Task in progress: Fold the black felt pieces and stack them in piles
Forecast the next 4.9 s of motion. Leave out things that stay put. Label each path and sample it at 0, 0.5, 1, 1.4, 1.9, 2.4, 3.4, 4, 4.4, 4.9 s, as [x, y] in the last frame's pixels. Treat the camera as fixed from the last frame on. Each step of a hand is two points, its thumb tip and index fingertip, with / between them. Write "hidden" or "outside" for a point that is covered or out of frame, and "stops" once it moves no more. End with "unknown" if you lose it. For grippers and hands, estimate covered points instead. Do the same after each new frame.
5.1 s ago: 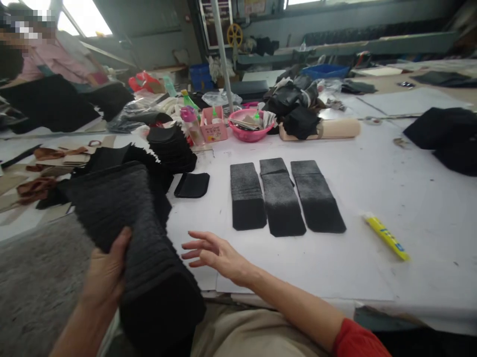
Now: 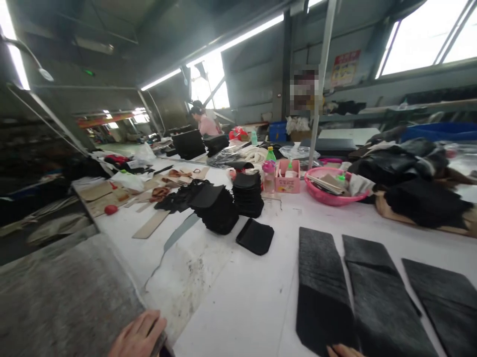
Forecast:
black felt piece: [325, 322] [325, 322] [325, 322] [331, 329] [326, 326] [327, 333] outside outside outside outside

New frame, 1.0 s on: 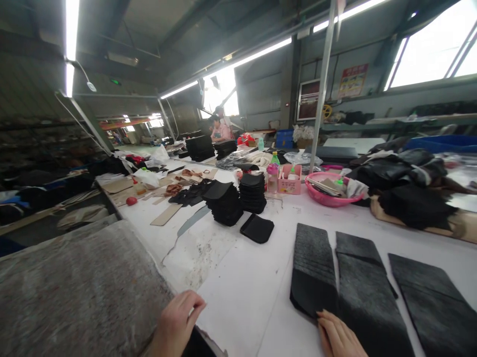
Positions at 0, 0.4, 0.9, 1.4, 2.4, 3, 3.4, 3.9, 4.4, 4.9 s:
black felt piece: [314, 296] [314, 297] [310, 296] [311, 302] outside outside outside outside outside outside
left hand: [204, 303]/[200, 309] outside [291, 333]/[305, 328] [299, 316]/[305, 308] outside outside/[306, 356] outside outside outside outside

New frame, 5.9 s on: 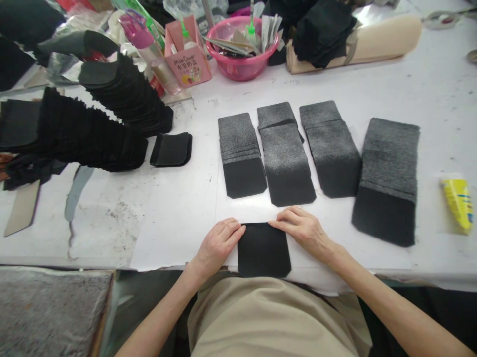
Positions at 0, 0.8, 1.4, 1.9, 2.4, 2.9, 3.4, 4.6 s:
black felt piece: [263, 250] [265, 251] [263, 250] [263, 250] [226, 230] [180, 217] stops
black felt piece: hidden hidden hidden [291, 183] [291, 183] [290, 183] [291, 184] [289, 221]
left hand: [239, 235]/[247, 228] [251, 235]/[267, 224] [242, 238]/[252, 227] [247, 228]/[251, 221] [212, 217]/[211, 217] [206, 213]/[205, 204] [261, 210]/[268, 204] [270, 207]/[281, 198]
right hand: [281, 226]/[270, 224] [289, 230]/[277, 224] [279, 228]/[270, 221] [277, 227]/[276, 227] [289, 210]/[285, 204] [291, 206]/[287, 207] [292, 207]/[286, 206] [294, 243]/[291, 249]

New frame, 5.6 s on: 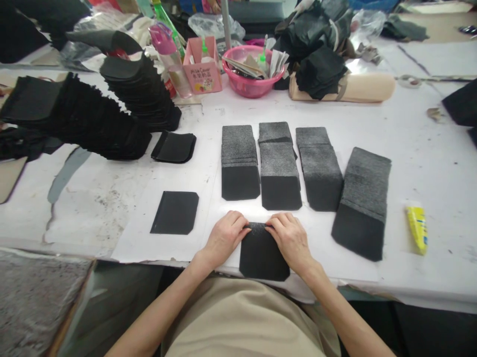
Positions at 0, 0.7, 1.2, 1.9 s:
left hand: [249, 229]/[249, 228] [253, 231]/[256, 229] [250, 235]/[257, 228] [251, 235]/[261, 228]
right hand: [267, 226]/[268, 227] [272, 232]/[264, 231] [272, 236]/[264, 231] [276, 235]/[268, 232]

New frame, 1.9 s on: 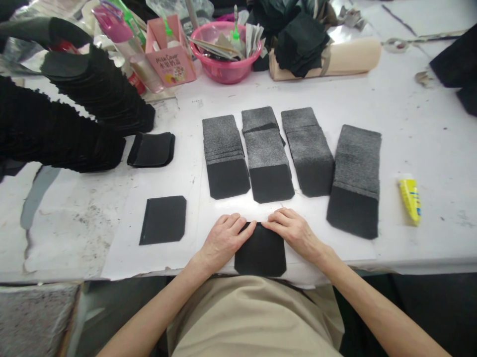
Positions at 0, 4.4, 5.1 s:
black felt piece: [260, 250] [177, 231] [165, 218]
left hand: [245, 231]/[255, 223] [154, 221]/[163, 215] [143, 221]/[145, 215]

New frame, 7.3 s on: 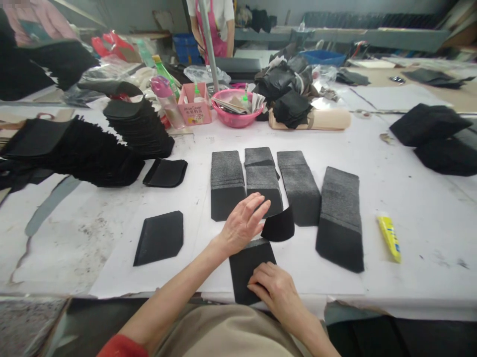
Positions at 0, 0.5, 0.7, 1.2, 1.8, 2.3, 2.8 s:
black felt piece: [278, 225] [276, 189] [264, 196] [265, 212] stops
left hand: [262, 220]/[273, 208] [262, 192]/[264, 194] [263, 187]/[258, 189] [261, 194]/[262, 191] [242, 260]/[243, 258] [238, 261]/[240, 258] [241, 250]/[243, 248]
right hand: [250, 284]/[251, 288] [251, 283]/[252, 288] [252, 283]/[253, 288] [251, 281]/[252, 285] [250, 284]/[247, 289] [257, 245]/[255, 244] [256, 247]/[253, 246]

